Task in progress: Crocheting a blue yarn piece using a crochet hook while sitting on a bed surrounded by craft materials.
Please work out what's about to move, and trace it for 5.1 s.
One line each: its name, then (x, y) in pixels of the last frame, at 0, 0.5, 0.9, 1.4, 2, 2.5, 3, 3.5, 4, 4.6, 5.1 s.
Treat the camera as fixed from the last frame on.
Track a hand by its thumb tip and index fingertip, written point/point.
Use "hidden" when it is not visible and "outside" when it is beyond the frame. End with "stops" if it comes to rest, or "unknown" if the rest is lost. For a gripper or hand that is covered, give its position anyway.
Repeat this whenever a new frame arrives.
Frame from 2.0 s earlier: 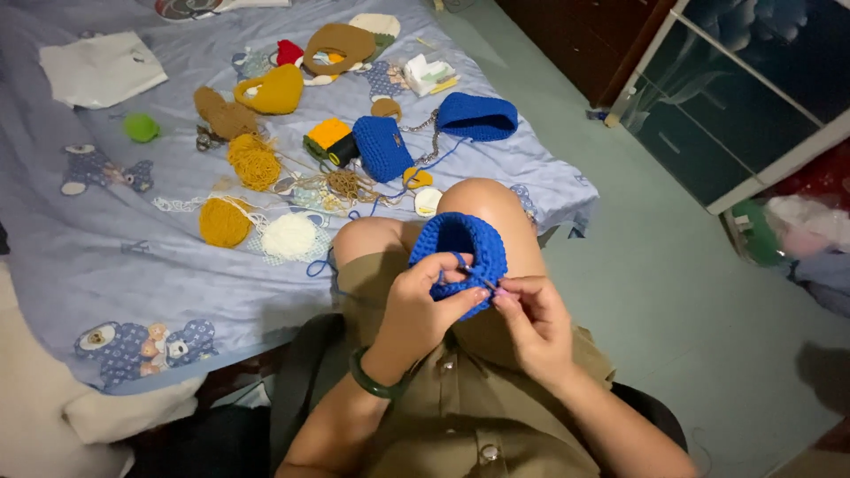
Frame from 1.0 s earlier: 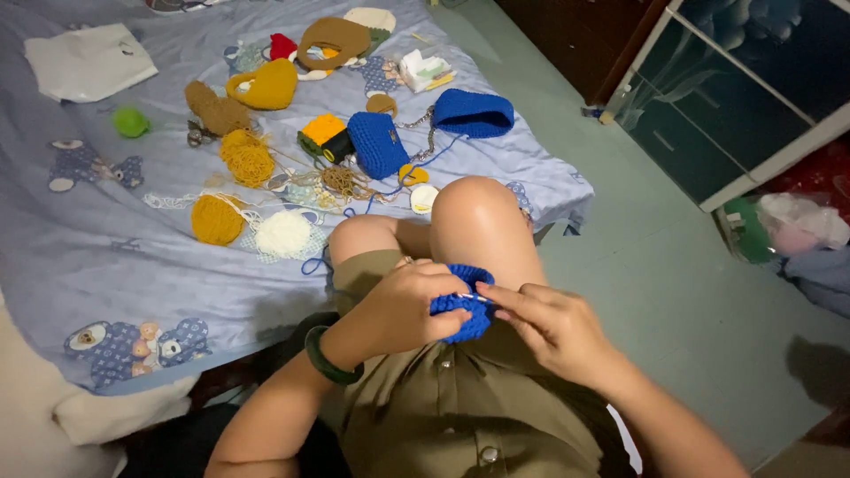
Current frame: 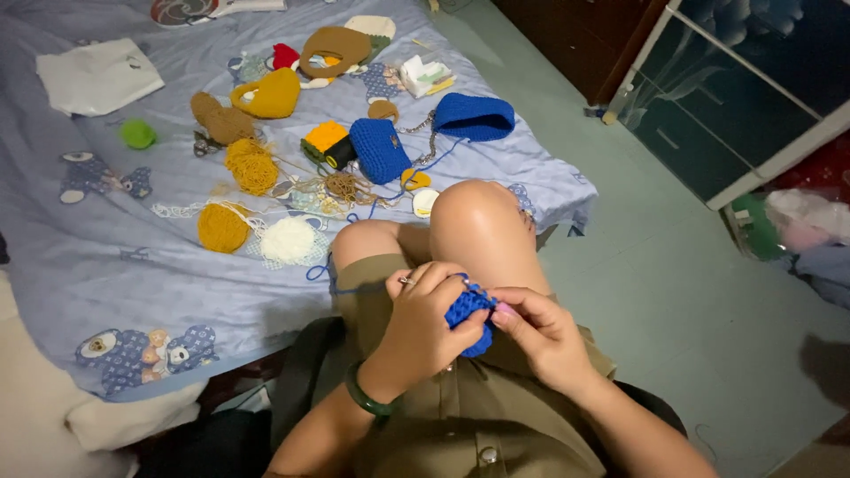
unfinished blue crochet piece: (469, 319) (473, 325) (470, 339) (465, 338) (480, 347) (491, 348) (493, 346) (497, 341) (478, 321) (461, 253) (481, 243)
pink-handled crochet hook: (499, 307) (521, 308) (536, 326) (529, 328) (528, 332) (525, 321) (528, 320) (524, 320) (520, 326) (528, 298) (525, 284)
left hand: (485, 316)/(470, 294) (477, 323)/(468, 302) (475, 336)/(477, 315) (471, 331)/(474, 311) (486, 335)/(483, 316) (488, 317)/(491, 316) (492, 325)/(505, 308) (469, 309)/(508, 302) (473, 342)/(488, 316) (492, 303)/(499, 294) (512, 286)/(492, 266)
right hand: (494, 309)/(484, 287) (529, 312)/(529, 314) (552, 324)/(548, 331) (530, 334)/(526, 333) (536, 338)/(519, 328) (528, 331)/(507, 305) (517, 329)/(512, 320) (562, 327)/(517, 313) (555, 330)/(516, 323) (554, 309)/(518, 301) (522, 289)/(526, 273)

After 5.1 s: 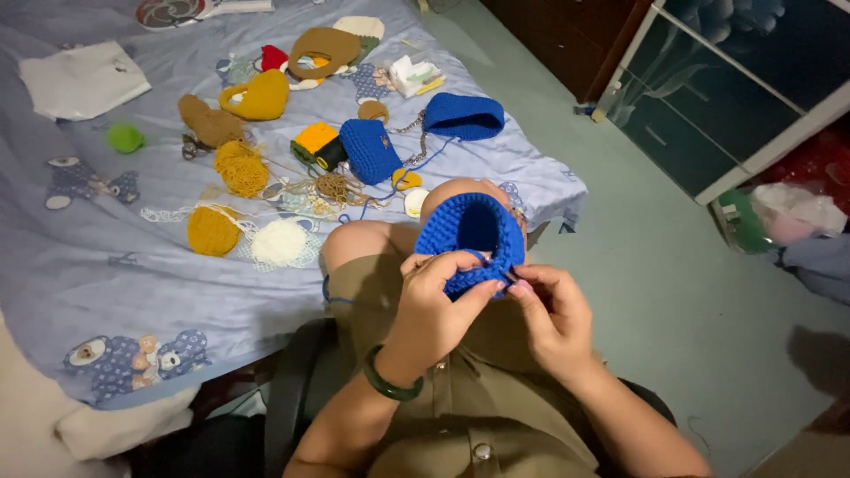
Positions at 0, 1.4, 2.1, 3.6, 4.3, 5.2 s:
unfinished blue crochet piece: (470, 242) (481, 252) (497, 331) (464, 329) (458, 291) (460, 278)
pink-handled crochet hook: (515, 281) (538, 286) (513, 303) (512, 315) (511, 308) (502, 293)
left hand: (501, 284)/(481, 264) (512, 295)/(512, 255) (512, 318)/(505, 300) (463, 344)/(456, 329) (470, 318)/(462, 306) (477, 294)/(462, 288)
right hand: (513, 287)/(516, 270) (537, 297)/(523, 269) (524, 306)/(521, 305) (516, 323)/(497, 305) (527, 318)/(515, 319) (516, 303)/(501, 306)

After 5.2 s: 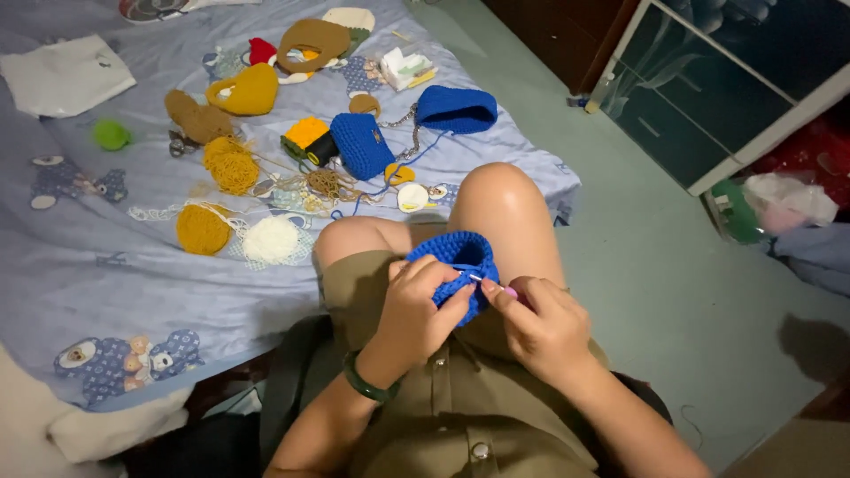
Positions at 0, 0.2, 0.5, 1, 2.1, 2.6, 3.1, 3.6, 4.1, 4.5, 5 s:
unfinished blue crochet piece: (454, 271) (441, 254) (450, 255) (459, 304) (462, 320) (456, 344) (474, 317) (485, 318) (473, 337) (464, 332) (465, 331)
pink-handled crochet hook: (497, 285) (492, 283) (490, 285) (512, 306) (512, 311) (517, 336) (501, 317) (542, 305) (552, 287) (502, 304) (509, 309)
left hand: (471, 287)/(456, 281) (470, 283)/(461, 281) (481, 289)/(472, 280) (464, 315)/(469, 300) (461, 333)/(468, 316) (446, 351)/(456, 342) (500, 350)/(470, 336) (502, 346)/(472, 340) (482, 340)/(455, 342) (469, 316)/(463, 319) (443, 279)/(450, 280)
right hand: (511, 295)/(495, 298) (499, 297)/(488, 290) (495, 290)/(497, 278) (531, 311)/(514, 308) (519, 316)/(519, 315) (525, 334)/(521, 335) (489, 320)/(506, 326) (541, 298)/(534, 339) (551, 274)/(550, 316) (474, 333)/(475, 290) (483, 332)/(488, 322)

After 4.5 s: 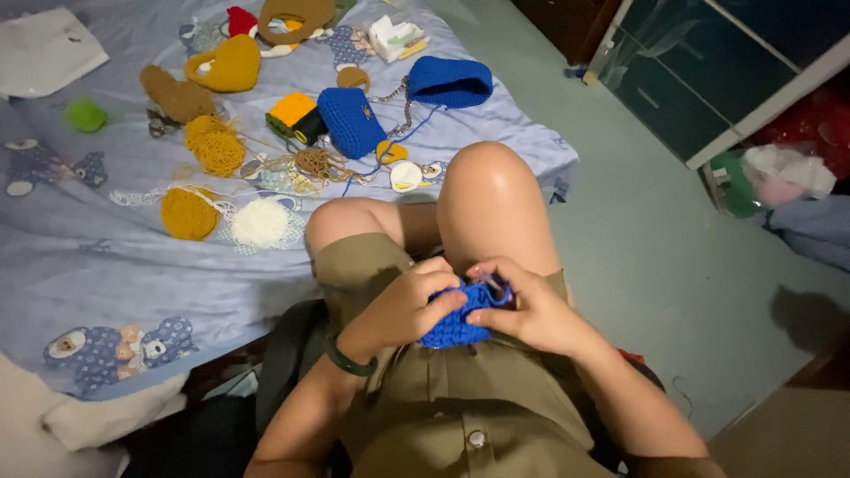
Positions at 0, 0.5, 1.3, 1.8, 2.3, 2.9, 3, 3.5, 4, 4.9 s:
unfinished blue crochet piece: (461, 316) (463, 315) (458, 346) (460, 336) (460, 318) (473, 321) (470, 310) (475, 315) (469, 325) (476, 338)
pink-handled crochet hook: (499, 287) (507, 290) (492, 328) (495, 318) (501, 311) (500, 309) (498, 309) (508, 304) (520, 318) (501, 308)
left hand: (466, 300)/(460, 303) (438, 263)/(446, 263) (463, 318)/(474, 305) (455, 295)/(452, 285) (446, 298)/(461, 287) (480, 310)/(480, 285) (483, 307)/(485, 281) (493, 316)/(474, 297) (473, 336)/(466, 320) (494, 342)/(478, 324)
right hand: (471, 317)/(472, 273) (480, 315)/(486, 304) (480, 352)/(485, 342) (483, 342)/(485, 338) (504, 323)/(492, 309) (505, 317)/(487, 297) (503, 315)/(490, 298) (512, 313)/(508, 298) (535, 316)/(523, 321) (499, 315)/(488, 305)

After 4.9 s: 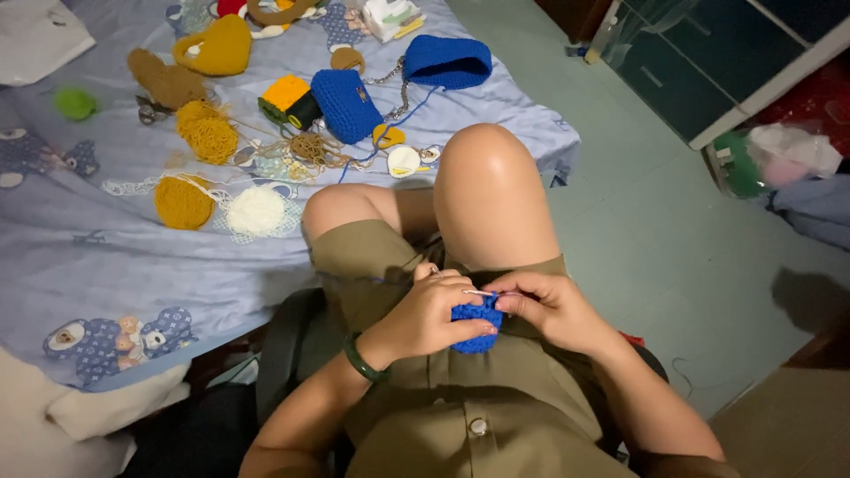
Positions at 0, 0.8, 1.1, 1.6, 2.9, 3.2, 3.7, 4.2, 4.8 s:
unfinished blue crochet piece: (475, 324) (475, 311) (468, 320) (468, 316) (451, 286) (445, 273) (455, 286) (462, 287) (468, 296)
left hand: (494, 328)/(477, 310) (470, 280)/(481, 281) (462, 275)/(478, 276) (472, 313)/(480, 283) (470, 302)/(461, 294) (480, 294)/(466, 284) (468, 293)/(459, 285) (464, 310)/(463, 306) (468, 305)/(447, 308)
right hand: (499, 301)/(487, 291) (482, 308)/(489, 282) (485, 317)/(487, 309) (503, 300)/(491, 273) (529, 296)/(503, 292) (511, 292)/(495, 287) (520, 283)/(492, 280) (540, 301)/(495, 291) (516, 297)/(488, 280)

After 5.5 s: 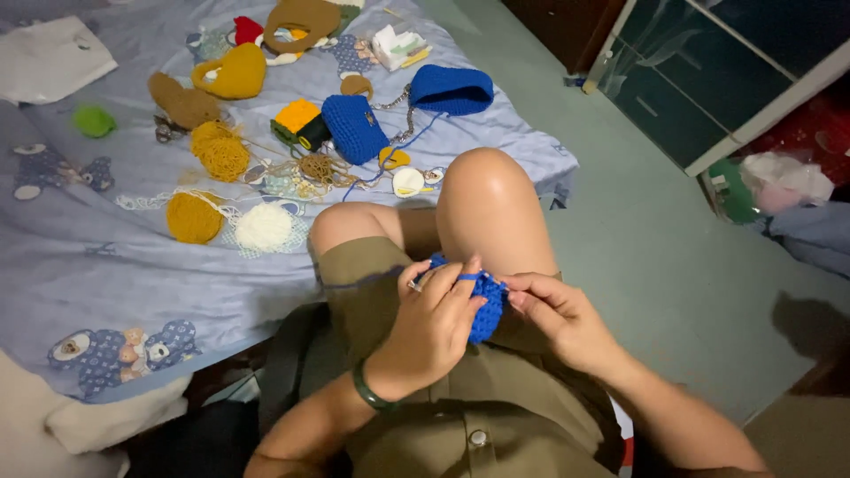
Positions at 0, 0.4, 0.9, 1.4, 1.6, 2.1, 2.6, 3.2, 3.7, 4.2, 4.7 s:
unfinished blue crochet piece: (474, 299) (471, 310) (465, 314) (475, 341) (468, 340) (460, 317) (436, 263) (457, 292) (471, 313) (474, 310) (472, 300)
pink-handled crochet hook: (510, 288) (504, 293) (522, 303) (514, 318) (498, 312) (504, 309) (500, 286) (512, 297) (509, 307) (504, 305) (509, 292)
left hand: (486, 303)/(483, 263) (493, 310)/(481, 278) (475, 322)/(467, 301) (489, 336)/(460, 324) (488, 339)/(452, 324) (468, 334)/(454, 316) (465, 300)/(451, 287) (468, 319)/(467, 299) (471, 326)/(469, 315) (474, 323)/(474, 303) (493, 306)/(487, 267)
right hand: (515, 292)/(496, 279) (502, 298)/(493, 280) (538, 303)/(535, 309) (527, 321)/(501, 300) (508, 316)/(484, 302) (517, 315)/(498, 303) (519, 304)/(503, 296) (543, 299)/(499, 288) (524, 313)/(494, 298) (530, 316)/(497, 298) (520, 302)/(507, 290)

